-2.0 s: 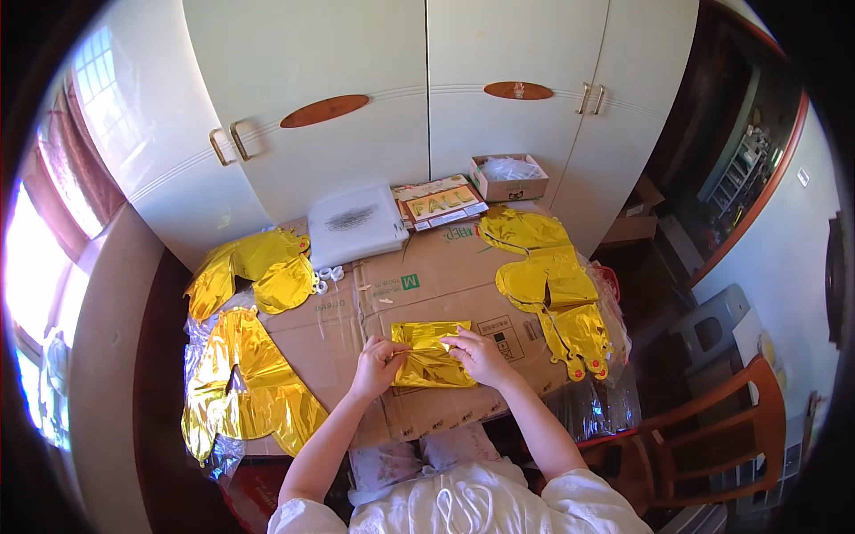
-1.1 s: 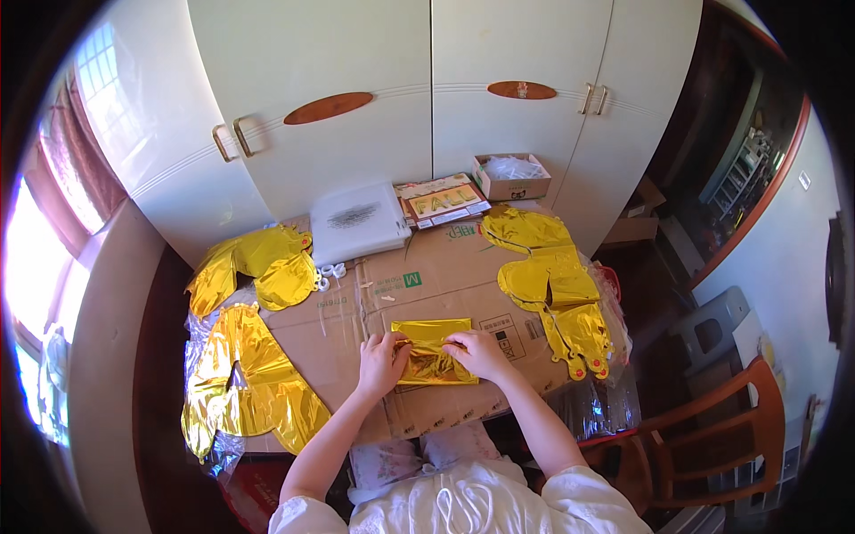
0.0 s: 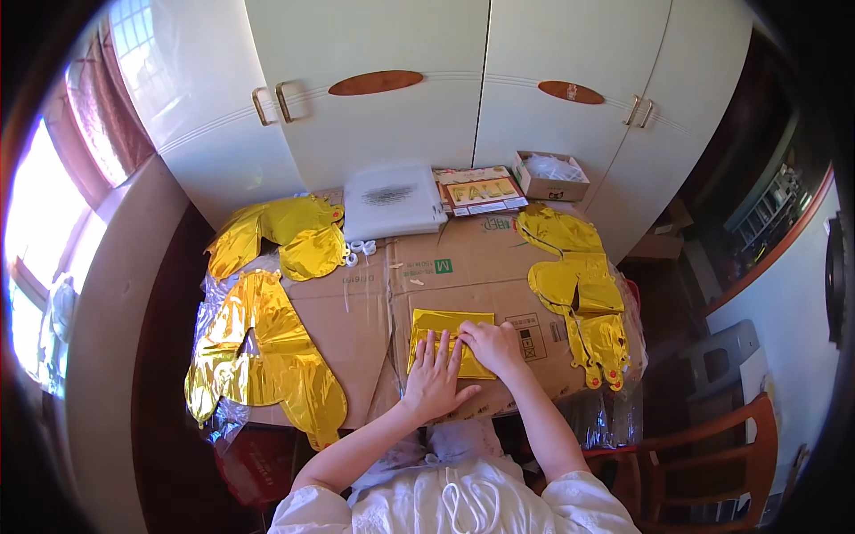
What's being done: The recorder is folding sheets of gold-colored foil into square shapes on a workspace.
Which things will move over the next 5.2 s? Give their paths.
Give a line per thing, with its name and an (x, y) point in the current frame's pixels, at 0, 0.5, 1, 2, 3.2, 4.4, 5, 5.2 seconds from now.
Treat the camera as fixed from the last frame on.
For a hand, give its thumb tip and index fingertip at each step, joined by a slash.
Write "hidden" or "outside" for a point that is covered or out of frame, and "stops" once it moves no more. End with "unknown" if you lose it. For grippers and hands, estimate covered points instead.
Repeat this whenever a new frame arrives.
folded gold foil balloon: (452, 343) (453, 343) (453, 343) (453, 341) (452, 342) (452, 343) (448, 399) (448, 378)
left hand: (479, 386)/(455, 339) (464, 380)/(444, 336) (410, 364)/(404, 364) (465, 395)/(459, 349) unknown
right hand: (461, 335)/(466, 332) (461, 336)/(468, 333) (463, 336)/(469, 335) (461, 336)/(466, 334) (470, 323)/(476, 324) (472, 338)/(470, 320) (478, 410)/(480, 406) (475, 394)/(475, 387)

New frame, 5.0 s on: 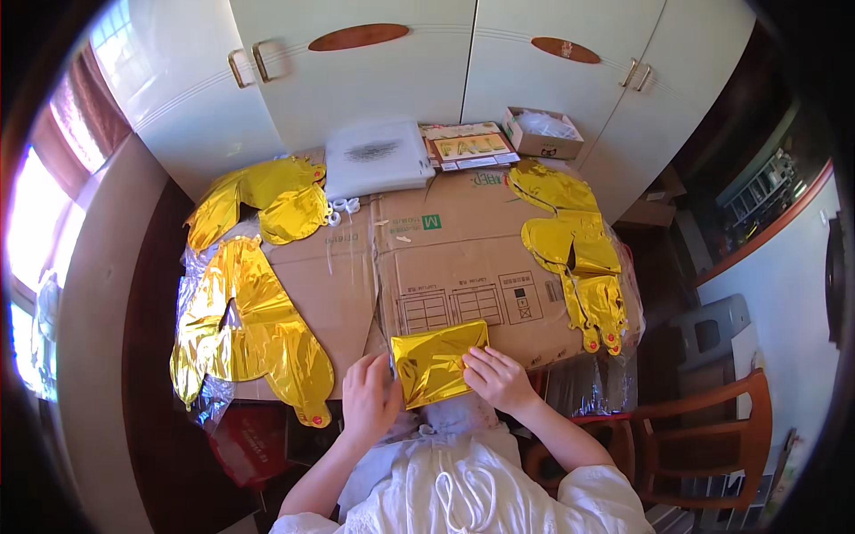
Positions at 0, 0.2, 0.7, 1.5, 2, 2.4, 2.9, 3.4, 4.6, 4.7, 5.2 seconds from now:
folded gold foil balloon: (440, 363) (439, 341) (441, 337) (452, 332) (440, 336) (432, 339) (431, 337) hidden (444, 336) stops
left hand: (400, 382)/(389, 353) (432, 351)/(421, 316) (450, 356)/(432, 311) (455, 362)/(440, 314) (457, 363)/(421, 309) (430, 368)/(397, 312) (400, 335)/(391, 304) (369, 334)/(387, 315) (395, 340)/(392, 316) (396, 338)/(393, 317) (410, 331)/(410, 304)
right hand: (472, 375)/(473, 371) (468, 357)/(468, 350) (479, 351)/(480, 333) (470, 290)/(480, 281) (444, 349)/(447, 300) (442, 365)/(447, 301) (438, 364)/(450, 300) unknown

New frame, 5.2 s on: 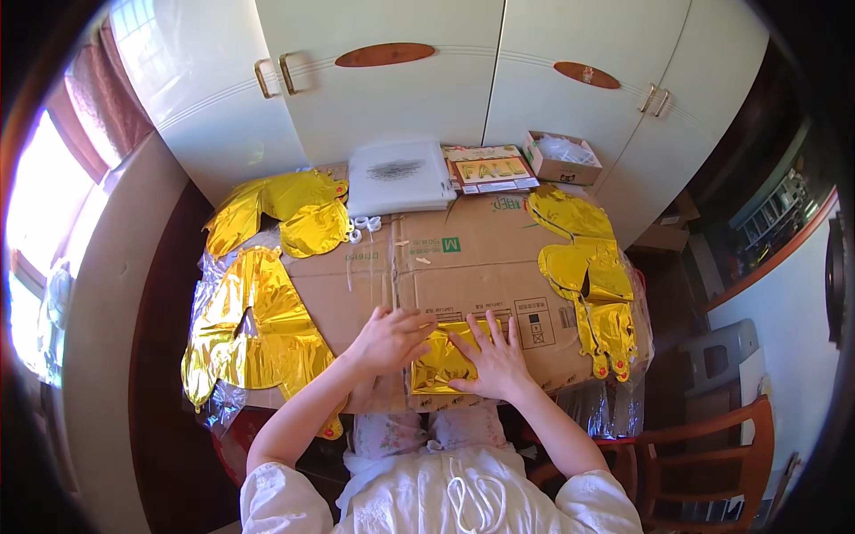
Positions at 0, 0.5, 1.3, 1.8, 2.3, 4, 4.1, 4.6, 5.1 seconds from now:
left hand: (426, 351)/(428, 325) (414, 350)/(405, 307) (468, 381)/(454, 331) (465, 380)/(455, 332) (467, 381)/(461, 337) (467, 381)/(460, 335) (467, 382)/(460, 335) (464, 387)/(457, 335) (453, 407)/(462, 347)
right hand: (453, 383)/(453, 332) (452, 385)/(452, 332) (492, 351)/(492, 316) (498, 328)/(488, 320) (496, 328)/(494, 325) (508, 356)/(506, 343) (514, 353)/(510, 347) (497, 362)/(495, 354) (502, 387)/(498, 373)

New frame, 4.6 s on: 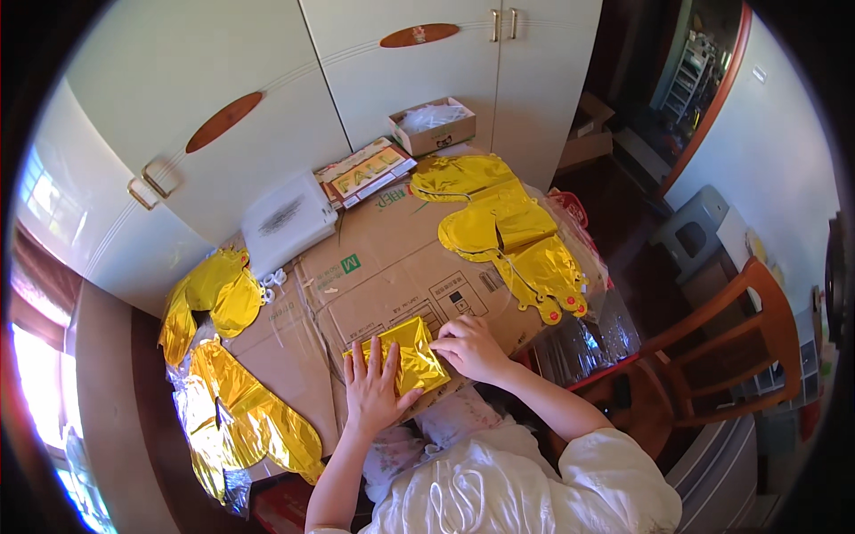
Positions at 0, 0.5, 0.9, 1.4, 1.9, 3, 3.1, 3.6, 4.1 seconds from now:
folded gold foil balloon: (401, 362) (401, 370) (405, 391) stops
left hand: (421, 389)/(392, 344) (421, 411)/(401, 354) (407, 428)/(414, 374) stops
right hand: (440, 354)/(434, 347) (457, 374)/(446, 363) (459, 404)/(450, 400) (448, 398)/(446, 393) (457, 402)/(449, 400) (444, 396)/(448, 388) (445, 397)/(448, 390) (451, 398)/(446, 394) (450, 409)/(451, 399)

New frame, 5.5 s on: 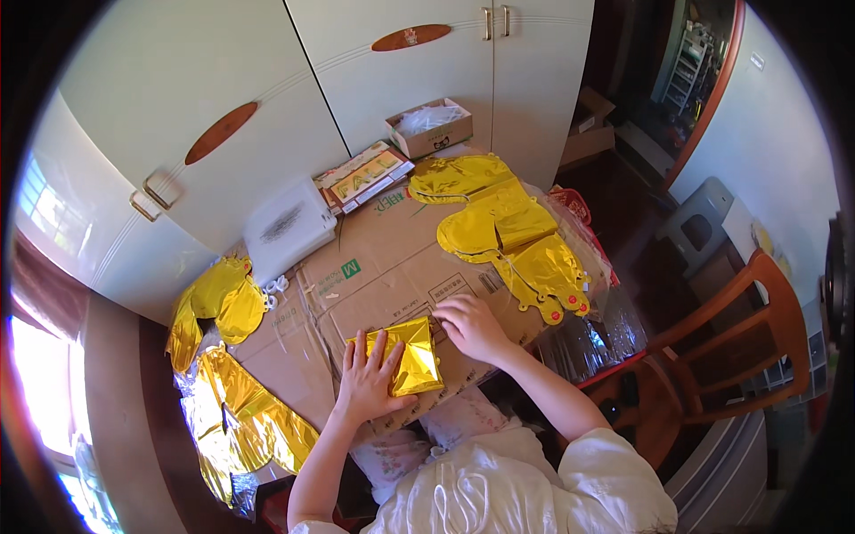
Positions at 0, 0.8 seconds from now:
right hand: (442, 325)/(435, 313) (423, 314)/(421, 311)

